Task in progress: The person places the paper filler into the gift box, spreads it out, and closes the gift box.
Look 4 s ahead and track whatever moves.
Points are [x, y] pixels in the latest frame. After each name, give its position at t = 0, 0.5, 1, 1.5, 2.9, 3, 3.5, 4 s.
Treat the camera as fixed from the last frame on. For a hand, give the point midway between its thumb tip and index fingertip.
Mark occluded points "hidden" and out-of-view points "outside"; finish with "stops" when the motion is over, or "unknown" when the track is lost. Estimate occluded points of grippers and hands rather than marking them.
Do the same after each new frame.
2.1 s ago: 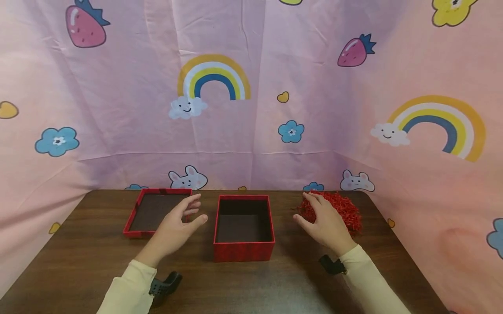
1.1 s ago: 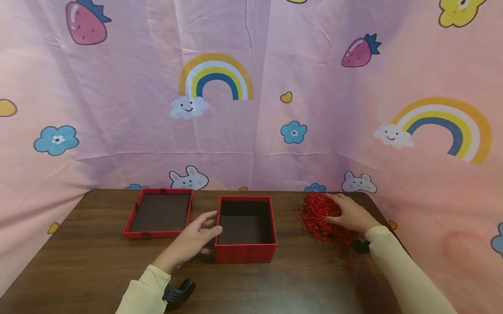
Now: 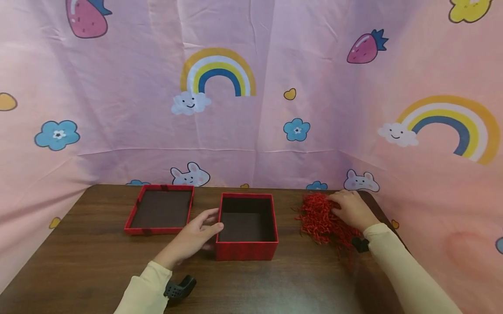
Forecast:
clump of red shredded paper: [325, 209] [325, 209] [326, 205] [329, 195] [350, 165] [351, 163] [368, 147] [368, 151]
right hand: [320, 204] [320, 202] [324, 196] [330, 187] [346, 152] [348, 149] [362, 131] [359, 134]

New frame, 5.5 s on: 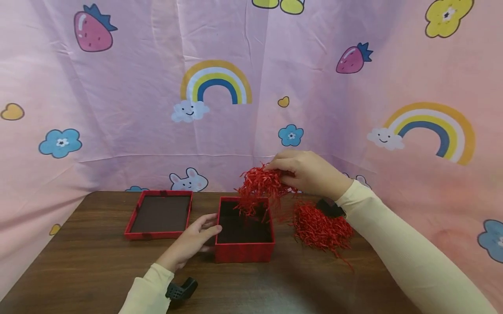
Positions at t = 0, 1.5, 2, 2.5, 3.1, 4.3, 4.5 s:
clump of red shredded paper: [263, 187] [239, 230] [236, 233] [234, 232] [244, 231] stops
right hand: [264, 175] [229, 218] [232, 230] [234, 237] [261, 211] [318, 217] [316, 220]

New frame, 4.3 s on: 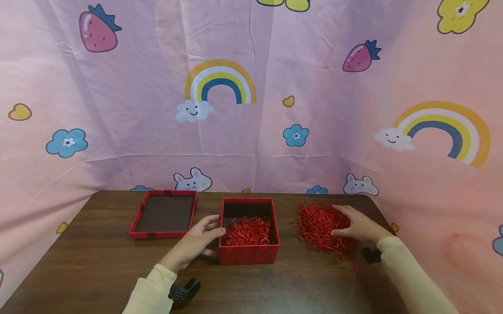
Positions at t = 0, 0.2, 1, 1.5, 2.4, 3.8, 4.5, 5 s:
clump of red shredded paper: [324, 228] [324, 228] [322, 231] [322, 230] [328, 220] [332, 200] [336, 194] [335, 190]
right hand: [323, 218] [321, 221] [325, 223] [326, 217] [329, 205] [338, 185] [342, 178] [339, 174]

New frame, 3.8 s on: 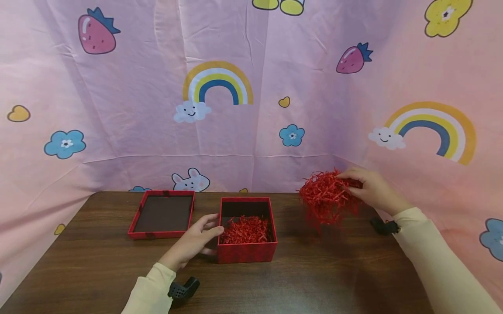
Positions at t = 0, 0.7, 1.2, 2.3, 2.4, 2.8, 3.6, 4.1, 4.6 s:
clump of red shredded paper: [327, 195] [330, 189] [329, 185] [318, 177] [315, 176] [300, 172] [263, 170] [248, 195] [246, 218]
right hand: [333, 183] [337, 176] [334, 172] [323, 162] [319, 161] [305, 156] [266, 154] [249, 178] [244, 207]

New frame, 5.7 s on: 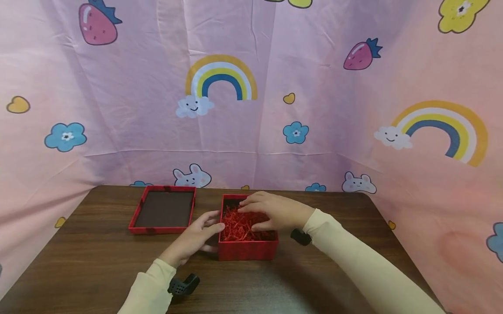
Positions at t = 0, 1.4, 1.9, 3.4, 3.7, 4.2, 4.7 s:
right hand: [236, 222] [244, 237] [246, 225] [265, 214] stops

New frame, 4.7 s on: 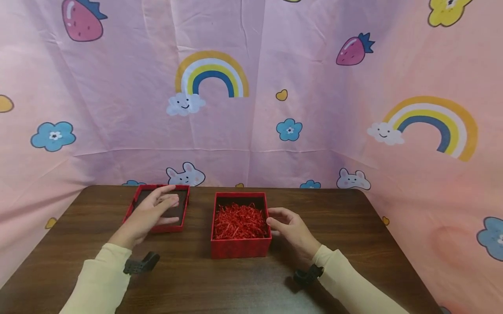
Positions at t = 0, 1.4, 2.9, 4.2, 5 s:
red gift box lid with ribbon bow: [159, 208] [158, 209] [231, 184] [250, 184] [242, 204]
left hand: [168, 191] [124, 210] [194, 184] [208, 188] [210, 210]
right hand: [258, 216] [259, 215] [261, 188] [273, 187] [262, 210]

